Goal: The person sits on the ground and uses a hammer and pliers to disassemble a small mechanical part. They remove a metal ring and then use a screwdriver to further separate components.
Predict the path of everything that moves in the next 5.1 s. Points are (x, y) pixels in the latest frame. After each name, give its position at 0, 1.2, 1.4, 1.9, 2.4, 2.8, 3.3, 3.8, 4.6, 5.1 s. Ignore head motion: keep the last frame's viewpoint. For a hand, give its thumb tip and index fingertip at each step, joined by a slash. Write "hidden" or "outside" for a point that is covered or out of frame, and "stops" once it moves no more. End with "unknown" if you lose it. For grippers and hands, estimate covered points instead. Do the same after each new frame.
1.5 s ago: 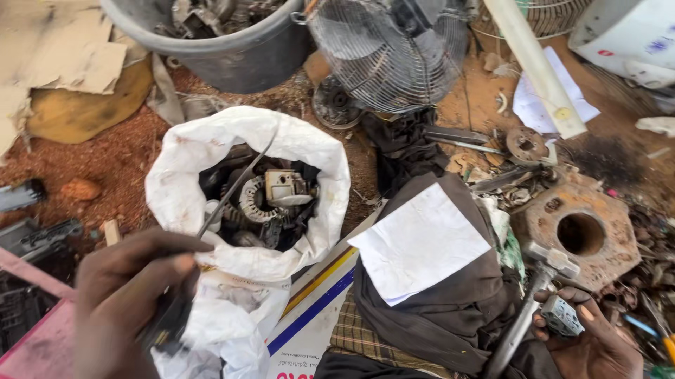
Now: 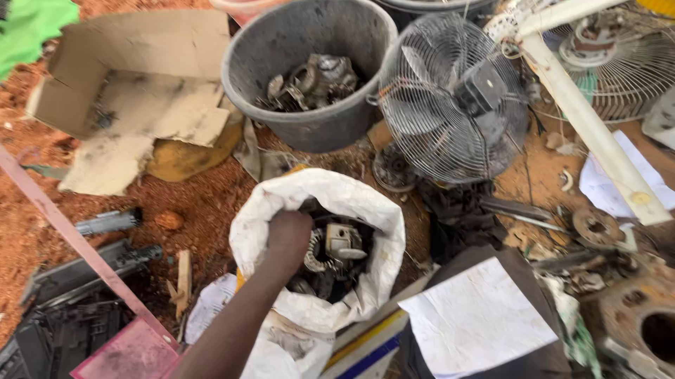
left hand: (299, 224)/(301, 225) outside outside outside outside outside outside outside outside outside

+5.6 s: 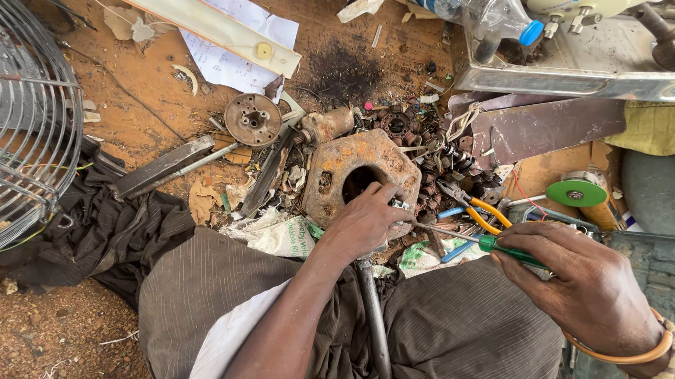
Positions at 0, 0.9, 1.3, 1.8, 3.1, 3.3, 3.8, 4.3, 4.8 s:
small silver carburetor body: (400, 210) (395, 209) (393, 213) (385, 217) (382, 217) (378, 221) (385, 199) (382, 212) (387, 216)
green-handled screwdriver: (494, 245) (481, 241) (452, 237) (466, 260) (458, 246) (522, 230) (509, 248) stops
yellow-handled pliers: (480, 211) (480, 211) (480, 211) (480, 211) (480, 211) (480, 211) (469, 210) (439, 281) (438, 282)
left hand: (395, 231)/(416, 221) (392, 223)/(405, 195) (388, 220)/(403, 196) (378, 228)/(395, 202) (380, 226)/(390, 201) (375, 236)/(382, 203) (393, 221)/(393, 184) (380, 232)/(391, 194) (380, 235)/(398, 197)
right hand: (503, 277)/(502, 249) (482, 254)/(488, 231) (494, 271)/(469, 237) (481, 283)/(465, 253) (493, 272)/(469, 239) (523, 245)/(526, 222) (472, 233)/(488, 224) (442, 312)/(424, 294) (436, 310)/(422, 294)

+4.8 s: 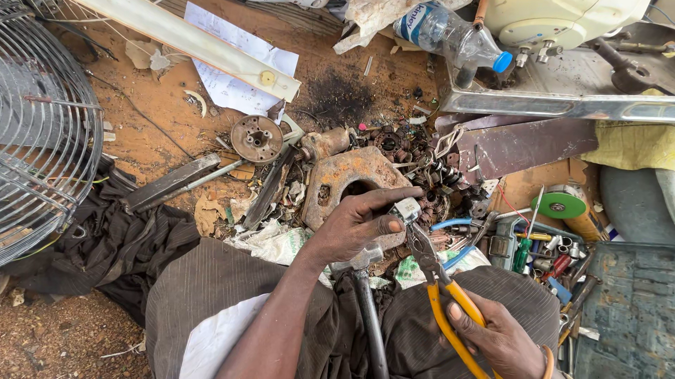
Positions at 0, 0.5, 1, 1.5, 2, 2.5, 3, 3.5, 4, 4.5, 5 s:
small silver carburetor body: (407, 211) (392, 215) (393, 219) (401, 237) (413, 218) (401, 233) (397, 225) (411, 233) (387, 214) hidden hidden
yellow-handled pliers: (445, 295) (440, 279) (453, 281) (464, 284) (462, 280) (465, 279) (467, 280) (476, 270) (475, 247) (410, 250) (408, 255)
left hand: (402, 228)/(416, 194) (414, 225)/(402, 204) (410, 236)/(391, 213) (415, 243)/(392, 219) (417, 258)/(417, 194) (409, 253)/(420, 222) (405, 214)/(405, 205) (424, 249)/(421, 203) (397, 224)/(399, 207) (387, 203)/(385, 185) (390, 213)/(389, 197)
right hand: (454, 308)/(438, 296) (438, 289)/(442, 270) (448, 295)/(456, 269) (457, 295)/(469, 269) (452, 294)/(460, 272) (459, 291)/(469, 265) (462, 289)/(475, 259) (467, 281)/(482, 257) (448, 262)/(458, 255) (376, 267)/(401, 265) (381, 264)/(392, 259)

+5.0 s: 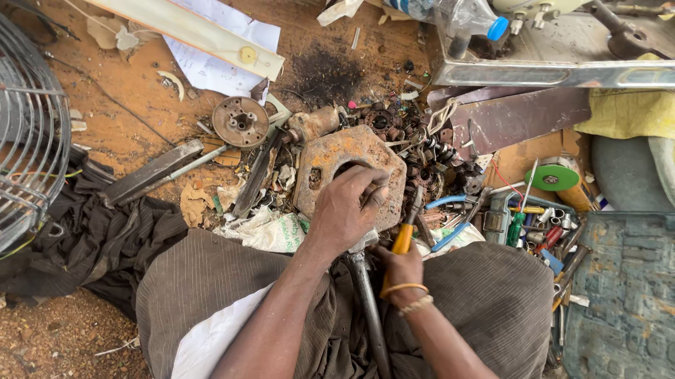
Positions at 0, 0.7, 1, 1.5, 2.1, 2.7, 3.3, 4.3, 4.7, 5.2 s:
small silver carburetor body: hidden (424, 246) (426, 240) (457, 259) (511, 357) outside outside outside outside (447, 271)
yellow-handled pliers: (405, 234) (480, 234) (475, 236) (503, 258) (535, 346) outside outside outside (531, 376) (486, 258)
left hand: (387, 193)/(385, 177) (413, 242)/(408, 234) (416, 234)/(400, 234) (445, 259)/(448, 243) (504, 350)/(502, 327) outside outside outside outside/(447, 355) outside
right hand: (379, 244)/(389, 239) (432, 259)/(457, 228) (427, 257)/(453, 228) (451, 278)/(484, 246) (498, 375)/(535, 348) outside outside outside outside (458, 270)/(477, 261)

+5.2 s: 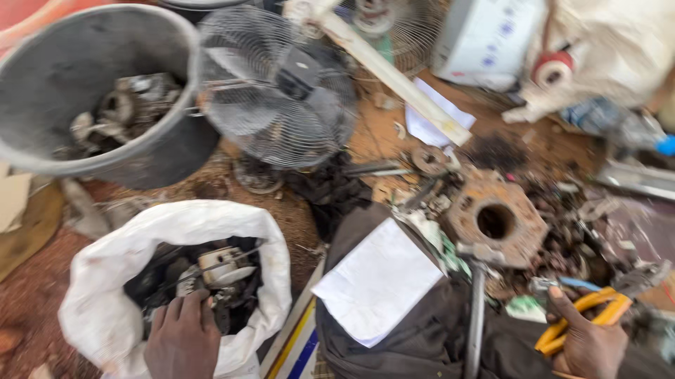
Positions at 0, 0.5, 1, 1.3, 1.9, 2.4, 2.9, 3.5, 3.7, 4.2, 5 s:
yellow-handled pliers: (596, 307) (404, 189) outside (550, 360) (479, 328) (468, 315) stops
metal camshaft with round flange: (575, 233) (575, 233) (575, 233) (575, 233) (575, 233) (575, 233) (575, 233) (572, 222) (568, 223) (583, 219) (549, 234)
small dark metal bearing ring: hidden hidden hidden hidden (484, 202) (443, 162) (455, 143) (444, 152) (442, 152) (456, 171) (510, 202)
left hand: (211, 300)/(208, 292) (312, 322)/(307, 308) (379, 346)/(376, 324) (353, 365)/(345, 353) (508, 212)/(501, 204) (459, 155)/(456, 152) (451, 146)/(450, 143) (460, 147)/(457, 143) (459, 147)/(457, 143) (479, 174)/(479, 172) (507, 204)/(513, 199)
right hand: (555, 285)/(578, 287) (356, 238)/(366, 199) outside/(574, 369) (550, 350)/(537, 338) (485, 328)/(480, 320) (437, 298)/(439, 292) (485, 230)/(490, 211) (575, 233)/(569, 203) (569, 234)/(571, 214) (573, 220)/(587, 214) (531, 228)/(547, 219)

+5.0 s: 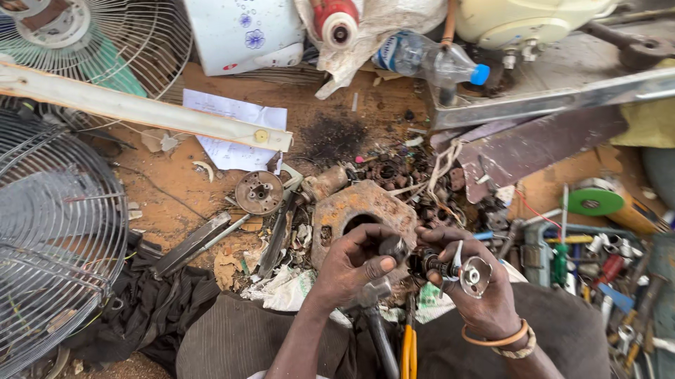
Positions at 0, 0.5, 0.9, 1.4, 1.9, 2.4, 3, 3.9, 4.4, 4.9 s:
metal camshaft with round flange: (450, 268) (442, 243) (442, 253) (433, 267) (425, 278) (459, 281) (464, 311) (487, 312) (481, 291) (468, 280)
small dark metal bearing ring: (393, 249) (400, 233) (401, 232) (396, 231) (393, 238) (407, 266) (413, 286) (423, 290) (418, 304) (418, 308)
left hand: (392, 263)/(394, 236) (399, 244)/(398, 223) (397, 241)/(392, 220) (398, 242)/(396, 221) (389, 249)/(395, 226) (384, 265)/(393, 246) (402, 274)/(407, 271) (408, 281)/(419, 274) (410, 290)/(418, 280) (412, 301)/(422, 294)
right hand: (430, 275)/(442, 258) (420, 240)/(438, 218) (400, 253)/(414, 220) (398, 257)/(406, 224) (395, 263)/(404, 228) (408, 287)/(417, 254) (412, 313)/(423, 279) (425, 321)/(436, 283) (426, 325)/(430, 280) (432, 309)/(427, 275)

